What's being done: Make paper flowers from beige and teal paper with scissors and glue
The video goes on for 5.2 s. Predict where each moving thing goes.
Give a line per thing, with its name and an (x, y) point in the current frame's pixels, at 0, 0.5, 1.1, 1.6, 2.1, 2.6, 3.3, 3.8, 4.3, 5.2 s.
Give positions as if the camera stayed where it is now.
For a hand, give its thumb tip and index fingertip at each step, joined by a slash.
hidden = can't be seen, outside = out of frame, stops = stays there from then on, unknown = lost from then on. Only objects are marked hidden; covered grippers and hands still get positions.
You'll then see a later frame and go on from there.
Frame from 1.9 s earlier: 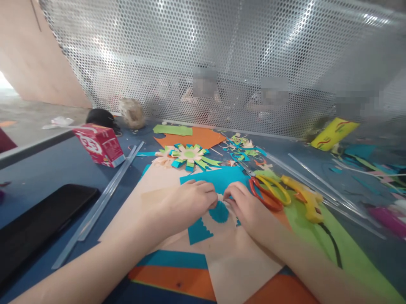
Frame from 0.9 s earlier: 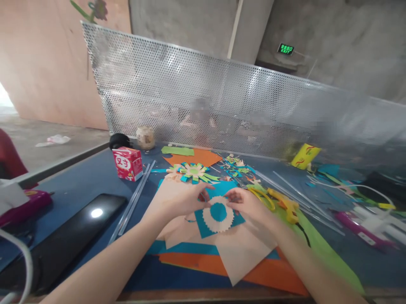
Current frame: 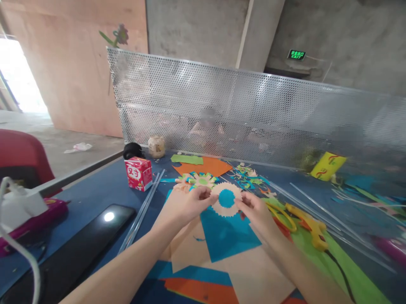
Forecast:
serrated beige paper flower with teal center: (226, 199) (226, 202) (226, 208) (227, 208) (228, 208) (228, 202) (227, 196) (230, 204) (233, 207) (233, 210)
left hand: (217, 195)/(212, 202) (223, 197)/(211, 203) (229, 206)/(213, 206) (221, 205)/(213, 207) (229, 212)/(218, 209) (226, 205)/(214, 203) (224, 198)/(216, 199) (227, 206)/(218, 206) (227, 210)/(218, 210) (226, 212)/(218, 213)
right hand: (234, 197)/(237, 202) (233, 200)/(238, 206) (232, 207)/(242, 212) (234, 202)/(244, 211) (235, 198)/(241, 209) (238, 197)/(240, 203) (238, 198)/(245, 206) (233, 202)/(241, 203) (233, 205)/(236, 202) (236, 207)/(233, 202)

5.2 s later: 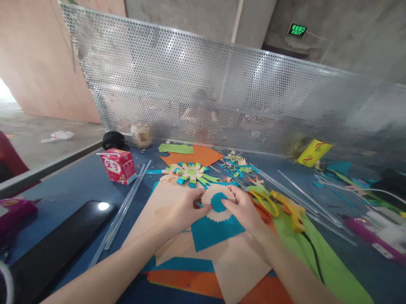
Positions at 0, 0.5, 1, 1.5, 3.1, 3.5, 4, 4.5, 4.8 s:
serrated beige paper flower with teal center: (219, 203) (218, 202) (217, 202) (212, 195) (213, 201) stops
left hand: (212, 206)/(203, 207) (212, 204)/(205, 204) (211, 204)/(205, 203) (211, 195)/(198, 197) outside/(202, 286) outside/(231, 258) outside outside outside
right hand: (222, 200)/(220, 194) (220, 200)/(219, 195) (222, 198)/(226, 198) (220, 194)/(222, 196) (219, 203)/(223, 203) (218, 205)/(222, 205) stops

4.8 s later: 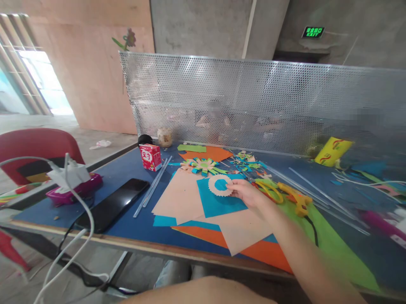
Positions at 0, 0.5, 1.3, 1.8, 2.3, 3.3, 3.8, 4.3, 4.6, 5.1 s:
serrated beige paper flower with teal center: (221, 185) (220, 184) (219, 186) (216, 179) (216, 182) (218, 186) (222, 180) (229, 175) (228, 176) (228, 182)
left hand: outside/(296, 278) (246, 268)/(245, 229) (193, 210)/(190, 191) (220, 184)/(212, 165) (217, 180)/(210, 171) (214, 181)/(213, 174) (212, 177)/(211, 172) (226, 205)/(216, 181) (223, 203)/(209, 176) (198, 196)/(196, 183)
right hand: (225, 186)/(226, 187) (224, 185)/(226, 186) (221, 183)/(224, 187) (219, 181)/(222, 183) (219, 184)/(225, 188) (221, 184)/(220, 187) (228, 179)/(228, 182) (233, 177)/(235, 179) (233, 178)/(234, 181) (232, 183)/(235, 174)

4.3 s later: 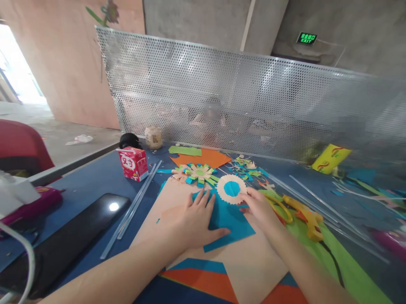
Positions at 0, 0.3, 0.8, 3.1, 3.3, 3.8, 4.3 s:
serrated beige paper flower with teal center: (232, 189) (230, 190) (229, 196) hidden hidden hidden (223, 193)
large beige paper sheet: (174, 211) (174, 211) (180, 223) (222, 208) (221, 211) (225, 246) (238, 261)
left hand: (230, 232)/(216, 195) (226, 229)/(207, 189) (195, 218)/(191, 198) (162, 159)/(174, 165) (200, 204)/(209, 168) (197, 175)/(189, 157) (210, 203)/(207, 207)
right hand: (239, 193)/(240, 195) (237, 194)/(238, 198) (235, 198)/(237, 186) (241, 192)/(243, 184) (242, 188)/(243, 182) (233, 203)/(227, 196) (234, 215)/(224, 203)

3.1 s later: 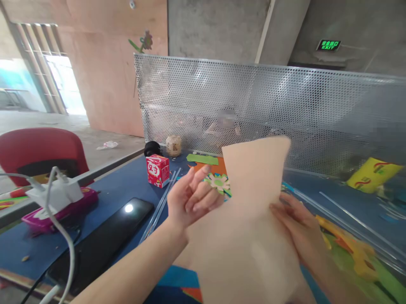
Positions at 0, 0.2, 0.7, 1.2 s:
large beige paper sheet: (251, 224) (248, 226) (259, 268) (272, 289)
left hand: (195, 169)/(205, 174) (235, 218)/(242, 180) (221, 185)/(212, 166) (235, 216)/(231, 219)
right hand: (271, 207)/(270, 198) (270, 203)/(269, 195) (264, 219)/(254, 210) (262, 232)/(249, 217)

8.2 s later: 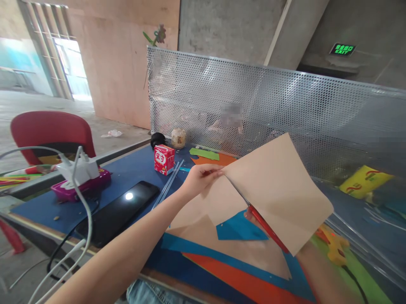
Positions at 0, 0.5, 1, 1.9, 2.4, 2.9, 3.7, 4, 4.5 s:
large beige paper sheet: (273, 193) (262, 190) (240, 199) (247, 201) (247, 201) (249, 163) (233, 209) stops
small beige paper square: hidden (220, 207) (220, 213) (219, 220) (231, 218) (232, 197) (241, 188) (225, 164) (226, 163)
scissors with red and yellow handles: hidden hidden (250, 210) (269, 204) (274, 198) (278, 191) (280, 199) (268, 201) (263, 204)
left hand: (223, 173)/(225, 172) (227, 184)/(222, 159) (227, 189)/(223, 158) (228, 196)/(228, 184) (233, 193)/(230, 193) (226, 173)/(218, 175) (241, 189)/(238, 189) (226, 171)/(224, 181) (226, 170)/(222, 183)

